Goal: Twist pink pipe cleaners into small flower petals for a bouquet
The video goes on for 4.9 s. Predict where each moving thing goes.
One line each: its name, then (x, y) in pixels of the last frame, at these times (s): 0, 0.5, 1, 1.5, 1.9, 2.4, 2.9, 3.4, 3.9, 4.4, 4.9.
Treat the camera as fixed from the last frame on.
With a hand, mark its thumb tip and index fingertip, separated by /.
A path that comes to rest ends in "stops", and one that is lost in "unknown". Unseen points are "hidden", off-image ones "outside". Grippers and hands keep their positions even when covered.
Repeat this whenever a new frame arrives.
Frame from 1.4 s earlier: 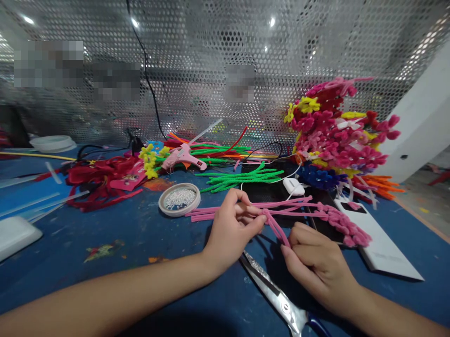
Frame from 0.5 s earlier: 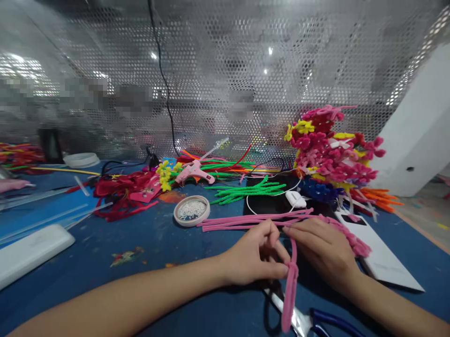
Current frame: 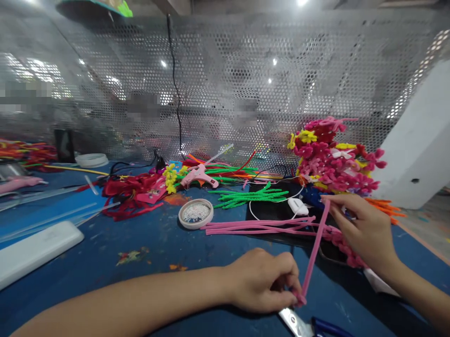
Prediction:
pink pipe cleaner: (314, 252) (289, 251) (291, 238) (290, 247) (294, 247) (292, 252) (294, 248) (288, 243) (290, 246) (287, 244) (286, 240)
left hand: (296, 305)/(287, 288) (295, 262)/(271, 242) (290, 243)/(274, 233) (288, 251)/(270, 245) (290, 246)/(266, 229) (300, 264)/(294, 257) (296, 252)/(288, 248) (288, 247)/(284, 244) (285, 247)/(287, 245) (282, 244)/(290, 242) (285, 242)/(288, 243)
right hand: (328, 205)/(322, 199) (304, 243)/(279, 227) (301, 238)/(292, 238) (289, 251)/(300, 269) (296, 255)/(290, 259) (292, 258)/(294, 264) (300, 251)/(294, 254) (294, 250)/(293, 256) (290, 251)/(283, 252) (286, 253)/(285, 259) (285, 248)/(286, 247)

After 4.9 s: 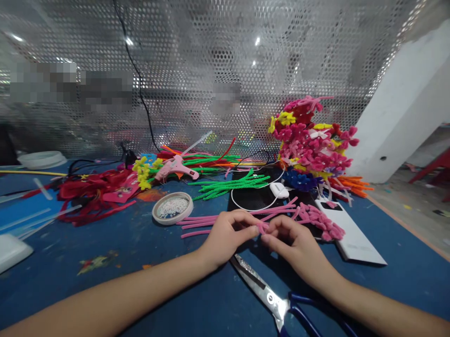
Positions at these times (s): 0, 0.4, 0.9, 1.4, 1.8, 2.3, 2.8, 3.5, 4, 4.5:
pink pipe cleaner: (264, 227) (265, 229) (265, 228) (265, 227) (270, 241) (271, 251) (298, 307) (295, 196) (235, 191) (228, 197)
left hand: (262, 230)/(265, 230) (264, 230)/(265, 232) (266, 231)/(266, 235) (266, 231)/(265, 231) (263, 258)/(256, 259) (277, 261)/(272, 262) (266, 291)/(270, 281) (276, 253)/(271, 272) (230, 241)/(232, 247) (226, 248)/(227, 250)
right hand: (262, 235)/(265, 234) (263, 239)/(261, 242) (263, 239)/(262, 248) (267, 238)/(270, 249) (274, 259)/(279, 269) (286, 253)/(289, 273) (299, 298)/(298, 303) (292, 255)/(276, 246) outside unknown

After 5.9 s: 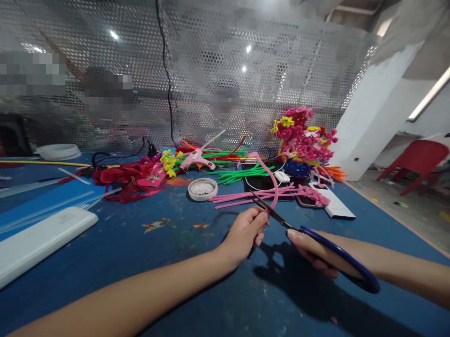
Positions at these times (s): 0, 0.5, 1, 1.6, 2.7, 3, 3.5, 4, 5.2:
pink pipe cleaner: (271, 176) (272, 183) (290, 212) stops
blue-handled scissors: (299, 233) (296, 230) (296, 240) (296, 251) (290, 249) stops
single small pink petal: hidden hidden (265, 217) (304, 267) hidden hidden hidden hidden hidden
left hand: (269, 211)/(267, 225) (271, 211)/(267, 226) (269, 211)/(263, 227) (305, 269)/(312, 273) (268, 193)/(270, 182) (253, 195)/(255, 188) (259, 195)/(259, 193) (262, 200)/(259, 200) (292, 203)/(293, 191)
right hand: (284, 231)/(304, 257) (286, 213)/(313, 260) unknown

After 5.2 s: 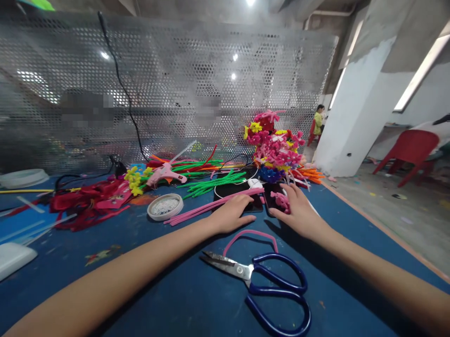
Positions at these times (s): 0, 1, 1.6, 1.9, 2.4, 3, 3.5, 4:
bunch of small pink petals: (282, 202) (269, 205) (247, 186) (224, 200) (219, 209) (219, 212) stops
left hand: (256, 220)/(258, 206) (246, 216)/(251, 211) (228, 184)/(244, 194) (223, 192)/(229, 193) (222, 192)/(221, 195) (224, 196)/(218, 204) (224, 197)/(218, 203) (225, 200)/(221, 202)
right hand: (272, 209)/(279, 186) (265, 205)/(261, 205) (235, 186)/(236, 188) (214, 194)/(214, 197) (254, 186)/(253, 188) (255, 196)/(258, 199) (261, 188)/(260, 189) (256, 218)/(248, 215)

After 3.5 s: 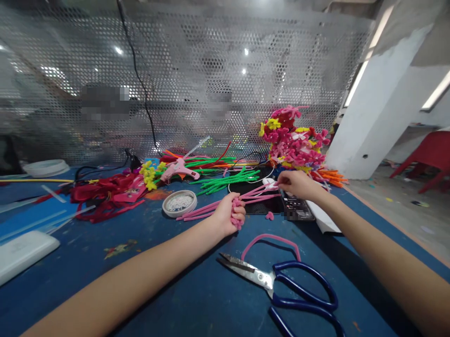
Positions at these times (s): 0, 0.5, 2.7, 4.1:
bundle of straight pink pipe cleaners: (226, 205) (226, 205) hidden (225, 170)
right hand: (279, 188)/(278, 188) (276, 219)/(266, 216) (242, 206)/(235, 203) (265, 178)/(261, 177)

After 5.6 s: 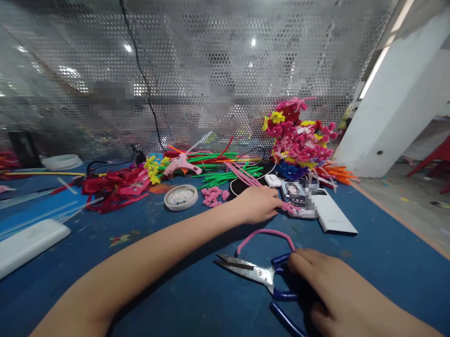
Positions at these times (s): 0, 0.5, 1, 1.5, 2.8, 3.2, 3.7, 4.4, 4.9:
pink pipe cleaner: (266, 231) (266, 231) (234, 236) (243, 212) (247, 205) (249, 206) (244, 219) (242, 207) (249, 210)
left hand: (276, 212)/(282, 209) (276, 214)/(275, 217) (247, 207)/(251, 212) (246, 207)/(252, 201) (240, 201)/(246, 202) (242, 208)/(252, 203) (246, 209)/(244, 206) (236, 197)/(236, 193) (238, 205)/(248, 194)
right hand: (327, 309)/(295, 288) (306, 266)/(300, 264) (237, 233)/(235, 233) (246, 211)/(245, 216) (248, 204)/(247, 212) (251, 204)/(247, 212) (247, 212)/(242, 217) (251, 207)/(244, 209) (256, 203)/(253, 211)

